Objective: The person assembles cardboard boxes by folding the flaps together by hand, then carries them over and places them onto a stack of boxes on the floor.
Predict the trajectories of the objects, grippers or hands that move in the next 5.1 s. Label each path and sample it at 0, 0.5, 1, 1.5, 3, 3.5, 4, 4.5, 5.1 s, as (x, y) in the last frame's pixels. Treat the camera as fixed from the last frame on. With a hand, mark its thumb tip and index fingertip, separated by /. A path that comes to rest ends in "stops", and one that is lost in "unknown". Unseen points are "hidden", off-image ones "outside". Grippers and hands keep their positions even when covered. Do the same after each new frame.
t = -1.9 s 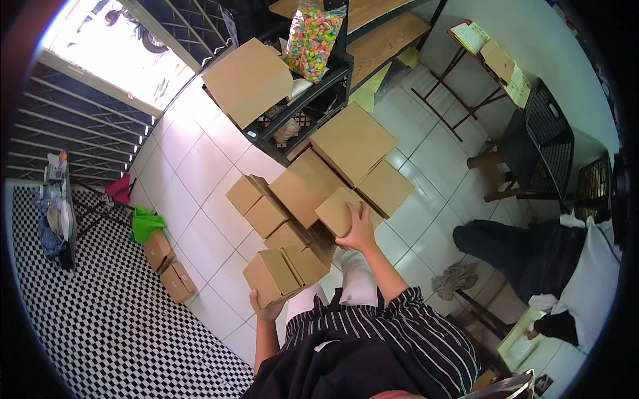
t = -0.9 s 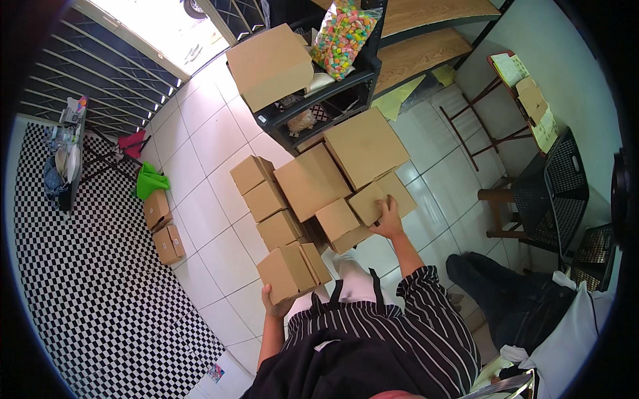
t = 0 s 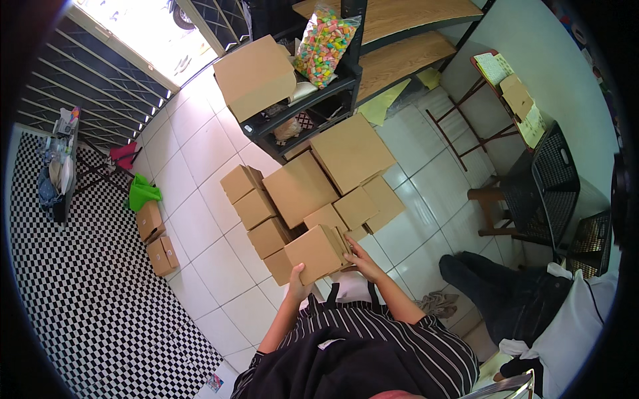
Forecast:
small brown cardboard box: (313, 253) (314, 251) (298, 253) (301, 251) (308, 220) (310, 225) (313, 218) (299, 178) (298, 174)
small brown cardboard box: (340, 247) (387, 209) (382, 192) stops
left hand: (300, 264)/(311, 254) (300, 262)/(309, 254) (287, 265)/(296, 257) (291, 262)/(297, 256) (297, 222)/(293, 221) (298, 229)/(283, 218) (321, 219)/(283, 210) (312, 179)/(274, 172) (311, 188)/(281, 168)
right hand: (344, 255)/(346, 238) (401, 216)/(406, 210) (397, 192)/(398, 189) (393, 189)/(398, 187) (421, 307)/(427, 303) (423, 284)/(428, 278) (395, 264)/(400, 257) (403, 265)/(407, 258) (404, 255)/(408, 247)

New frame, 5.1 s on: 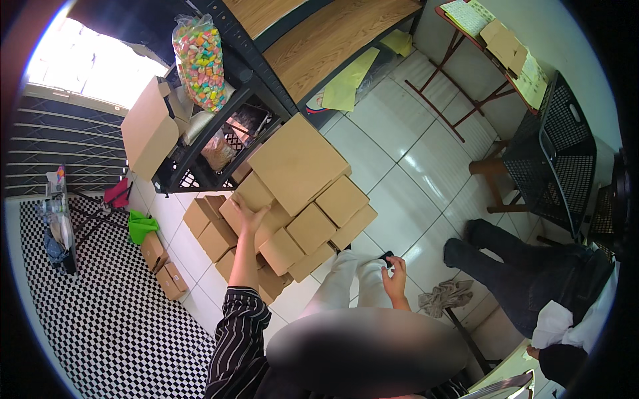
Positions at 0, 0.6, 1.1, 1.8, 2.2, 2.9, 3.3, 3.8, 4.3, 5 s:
small brown cardboard box: (312, 228) (312, 228) (312, 228) (312, 228) (312, 228) (319, 227) (318, 226) (315, 229) (316, 235) (275, 237)
small brown cardboard box: (341, 200) (341, 200) (344, 199) (344, 229) (240, 239) (231, 217) stops
small brown cardboard box: (282, 250) (282, 250) (282, 250) (282, 250) (282, 250) (282, 250) (282, 250) (284, 251) (287, 254) (280, 295)
left hand: (269, 207)/(235, 192) (263, 208)/(230, 203) (340, 260)/(328, 232) (333, 254)/(314, 234) (240, 255)/(232, 250) (231, 227)/(216, 226) (238, 227)/(220, 222) (274, 249)/(250, 248) (285, 268)/(276, 266) (275, 312)/(279, 306)
right hand: (385, 268)/(389, 258) (363, 205)/(376, 193) (355, 206)/(366, 192) (367, 236)/(369, 221) (341, 235)/(353, 221) (336, 231)/(344, 222) (335, 231)/(343, 221) (329, 235)/(339, 222) (333, 241)/(337, 230) (288, 246)/(298, 232)

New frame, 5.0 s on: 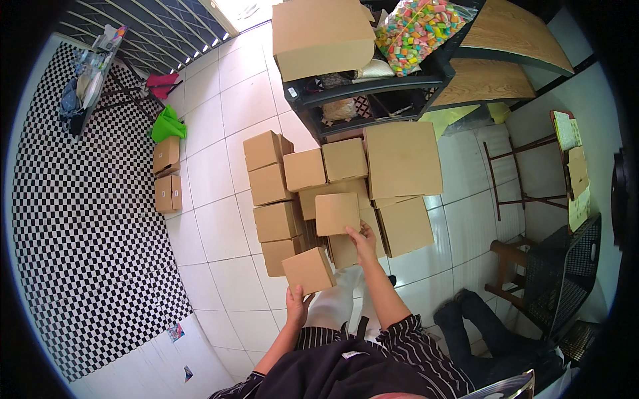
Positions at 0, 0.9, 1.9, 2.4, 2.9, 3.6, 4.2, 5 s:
small brown cardboard box: (337, 213) (354, 200) (353, 198) stops
small brown cardboard box: (309, 271) (308, 225) (313, 213) (312, 205) stops
left hand: (297, 286)/(298, 280) (296, 241)/(301, 237) (308, 228)/(303, 225) (311, 220)/(310, 219) (309, 218)/(309, 216) (325, 232)/(327, 232) (330, 225)/(333, 224) (330, 242)/(333, 243)
right hand: (347, 229)/(358, 220) (367, 215)/(373, 211) (346, 226)/(350, 226) (363, 215)/(371, 215) (363, 207)/(372, 210) (428, 184)/(450, 189) (426, 189)/(439, 175) (428, 207)/(449, 201)

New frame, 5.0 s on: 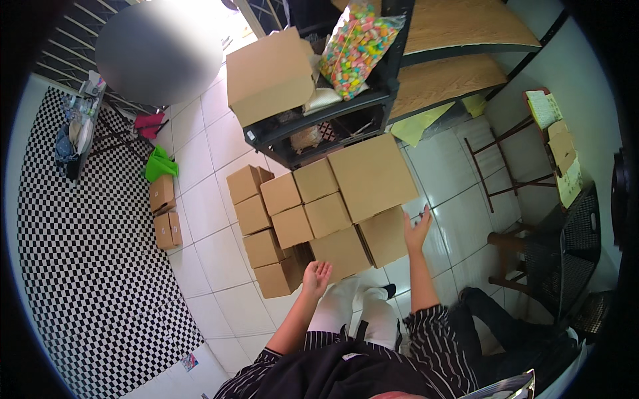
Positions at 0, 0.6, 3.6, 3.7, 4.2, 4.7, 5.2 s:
flat unfolded cardboard box blank: (561, 147) (561, 147) (543, 156) (543, 157) (552, 155) (567, 149) (586, 137)
left hand: (316, 261)/(319, 261) (403, 250)/(404, 251) (533, 141)/(527, 135) (532, 142)/(527, 137) (550, 143)/(546, 140) (561, 135)/(557, 131) (584, 117)/(581, 117)
right hand: (406, 215)/(427, 205) (458, 316)/(468, 313) (551, 177)/(548, 187) (551, 177)/(548, 188) (558, 169)/(556, 177) (572, 165)/(569, 169) (592, 149)/(590, 154)

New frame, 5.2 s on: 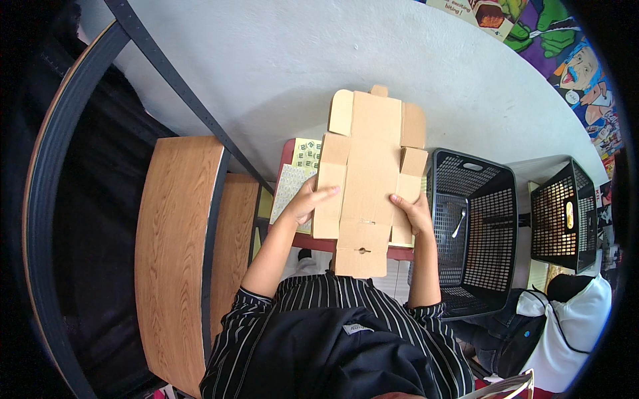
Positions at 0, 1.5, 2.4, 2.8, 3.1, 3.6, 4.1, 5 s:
flat unfolded cardboard box blank: (370, 180) (333, 310) (333, 338) (315, 335) (312, 317) (300, 282) (302, 271) (297, 257)
left hand: (339, 190)/(338, 176) (313, 310)/(310, 297) (337, 350)/(332, 343) (318, 346)/(314, 340) (314, 329)/(311, 324) (301, 292)/(300, 290) (295, 283)/(297, 279) (301, 290)/(296, 284)
right hand: (390, 198)/(396, 187) (359, 318)/(361, 301) (356, 337)/(353, 322) (333, 329)/(330, 319) (329, 310)/(331, 298) (315, 280)/(313, 270) (317, 271)/(316, 262) (310, 269)/(314, 259)

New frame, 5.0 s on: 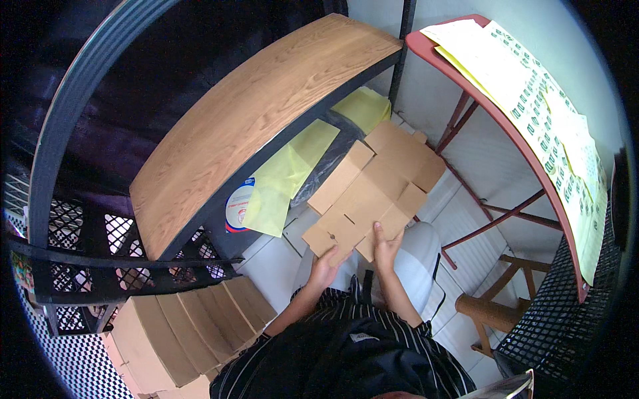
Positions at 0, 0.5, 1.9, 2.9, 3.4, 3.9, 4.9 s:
flat unfolded cardboard box blank: (374, 190) (355, 214) (316, 176) (310, 154) (315, 148) (315, 148) hidden
left hand: (335, 246)/(335, 233) (320, 251)/(320, 238) (305, 205)/(302, 202) (309, 166)/(314, 163) (358, 156)/(335, 130) (449, 157)/(458, 105) (420, 185)/(447, 114)
right hand: (378, 224)/(393, 215) (393, 225)/(392, 220) (378, 229)/(382, 219) (369, 242)/(373, 225) (547, 254)/(579, 252) (532, 256)/(556, 252) (506, 287)/(553, 255)

